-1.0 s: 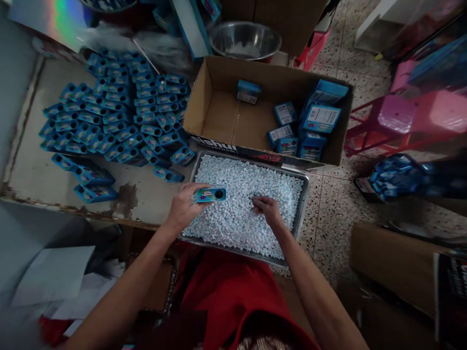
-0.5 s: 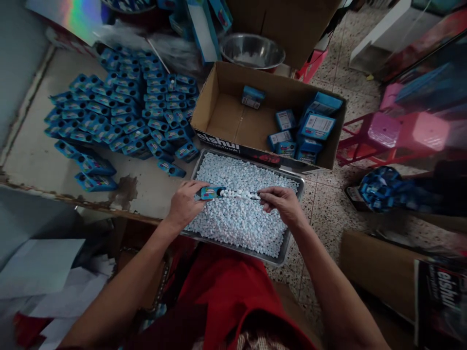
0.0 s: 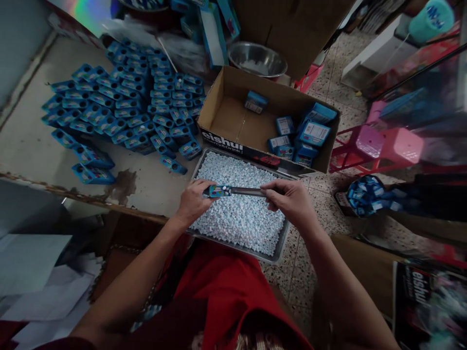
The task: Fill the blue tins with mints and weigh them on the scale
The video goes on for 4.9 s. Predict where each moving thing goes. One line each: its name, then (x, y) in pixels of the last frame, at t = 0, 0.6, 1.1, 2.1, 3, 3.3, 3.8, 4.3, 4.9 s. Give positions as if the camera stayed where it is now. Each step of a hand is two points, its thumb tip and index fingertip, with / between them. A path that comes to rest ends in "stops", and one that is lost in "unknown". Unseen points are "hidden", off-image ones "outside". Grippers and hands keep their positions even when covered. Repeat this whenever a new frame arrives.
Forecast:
narrow metal scoop: (247, 192) (255, 192) (244, 192) (265, 205) (238, 190) (233, 193) (280, 206) (250, 192) (243, 193)
blue mint tin: (217, 192) (220, 199) (209, 196) (212, 193) (210, 194) (212, 194) (181, 181) (139, 164) (139, 164)
blue mint tin: (255, 102) (255, 102) (255, 102) (255, 102) (255, 102) (255, 102) (255, 102) (255, 102) (242, 105)
left hand: (217, 195)/(217, 185) (220, 201)/(220, 190) (207, 198)/(208, 188) (215, 197)/(212, 186) (210, 198)/(216, 187) (208, 199)/(213, 188) unknown
right hand: (264, 191)/(259, 191) (259, 191)/(258, 192) (260, 191)/(259, 191) (273, 203)/(274, 205) (253, 188)/(252, 189) (250, 194)/(243, 193) (293, 209)/(293, 210) (248, 185)/(247, 190) (259, 194)/(254, 198)

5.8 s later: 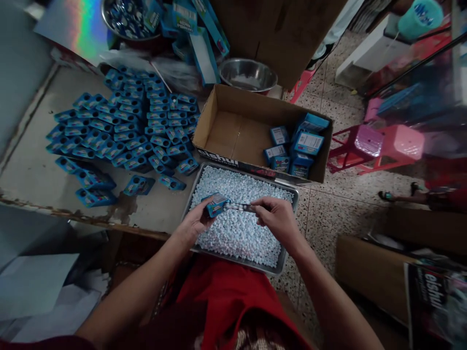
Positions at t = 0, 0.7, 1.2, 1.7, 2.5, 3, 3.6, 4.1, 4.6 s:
narrow metal scoop: (241, 207) (252, 211) (244, 207) (238, 210) (256, 215) (244, 207) (244, 210) (268, 209) (252, 210)
blue mint tin: (209, 200) (213, 202) (211, 204) (212, 209) (202, 211) (211, 207) (217, 209) stops
right hand: (253, 207)/(250, 208) (253, 209)/(252, 211) (261, 208)/(260, 208) (251, 209)/(250, 208) (258, 214)/(257, 213) (262, 206)/(261, 204) (258, 208)/(257, 207) (277, 210)/(278, 209) (268, 212)/(266, 211)

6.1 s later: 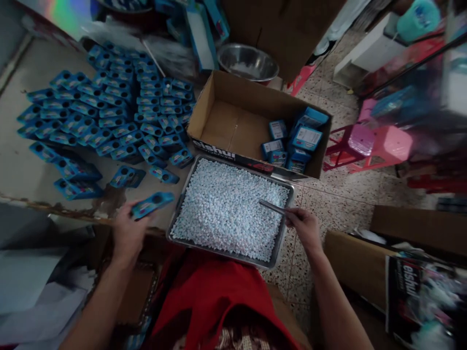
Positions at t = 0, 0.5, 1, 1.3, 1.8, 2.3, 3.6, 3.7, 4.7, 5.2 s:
narrow metal scoop: (274, 207) (253, 195) (249, 205) (258, 208) (245, 196) (268, 207) (265, 209) (258, 212) (239, 209) (260, 204)
blue mint tin: (152, 205) (140, 192) stops
blue mint tin: (277, 157) (277, 157) (283, 158) (241, 145) (220, 193) (208, 193) (216, 206) (214, 208) (212, 210) (214, 204)
left hand: (158, 209)/(147, 200) (179, 163)/(170, 148) (286, 157)/(285, 148) (243, 152)/(246, 140) (212, 196)/(220, 189) (207, 198)/(209, 188) (212, 211)/(216, 203) (208, 213)/(213, 204) (208, 212)/(213, 207) (210, 209)/(214, 203)
right hand: (287, 212)/(286, 210) (254, 196)/(252, 198) (259, 206)/(253, 207) (277, 212)/(271, 212) (258, 195)/(255, 195) (278, 208)/(278, 208) (275, 211)/(275, 210) (267, 211)/(268, 211) (259, 208)/(254, 207) (279, 211)/(276, 208)

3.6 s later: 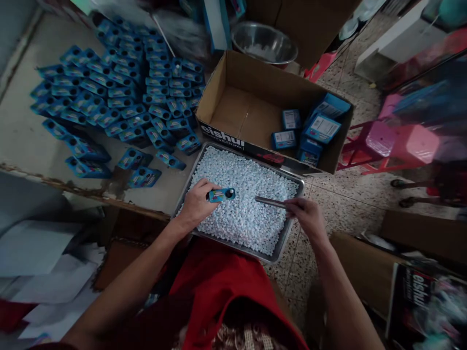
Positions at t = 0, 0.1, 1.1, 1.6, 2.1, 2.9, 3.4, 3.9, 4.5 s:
narrow metal scoop: (271, 201) (264, 205) (246, 198) (268, 195) (268, 206) (275, 198) (291, 208) (252, 188) (265, 204)
blue mint tin: (221, 194) (219, 197) (217, 198) (219, 192) (220, 197) (208, 196) hidden hidden (195, 171)
blue mint tin: (283, 140) (283, 140) (283, 140) (283, 140) (283, 140) (283, 140) (283, 140) (283, 140) (274, 131)
left hand: (216, 199)/(221, 191) (213, 201)/(218, 192) (213, 200)/(218, 195) (215, 196)/(219, 191) (220, 204)/(217, 192) (211, 202)/(209, 191) unknown
right hand: (283, 204)/(283, 204) (274, 204)/(274, 205) (267, 197)/(262, 196) (288, 204)/(284, 200) (276, 207)/(276, 206) (296, 207)/(293, 201) (304, 214)/(303, 214) (254, 185)/(252, 188) (282, 207)/(275, 208)

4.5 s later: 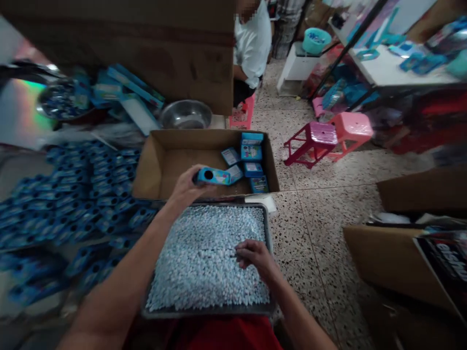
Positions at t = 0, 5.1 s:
open eishui cardboard box: (207, 165) (317, 167)
left hand: (217, 185)/(212, 173) (338, 195)/(333, 194)
right hand: (237, 249)/(237, 250) (356, 199)/(360, 196)

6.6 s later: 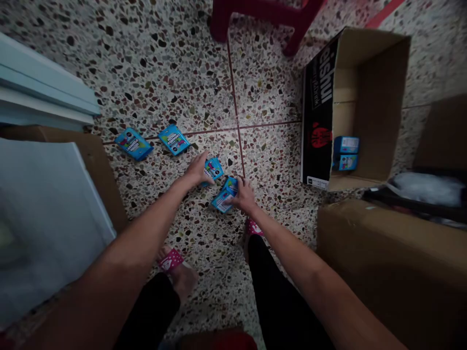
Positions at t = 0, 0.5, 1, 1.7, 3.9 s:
blue mint tin: (134, 144) (134, 144) (134, 144) (158, 171) hidden
blue mint tin: (174, 139) (174, 139) (174, 139) (227, 162) hidden
blue mint tin: (205, 178) (217, 183) hidden hidden hidden
left hand: (214, 185)/(209, 155) (230, 181)/(214, 164) (241, 135)/(236, 117) (163, 177)/(159, 159) unknown

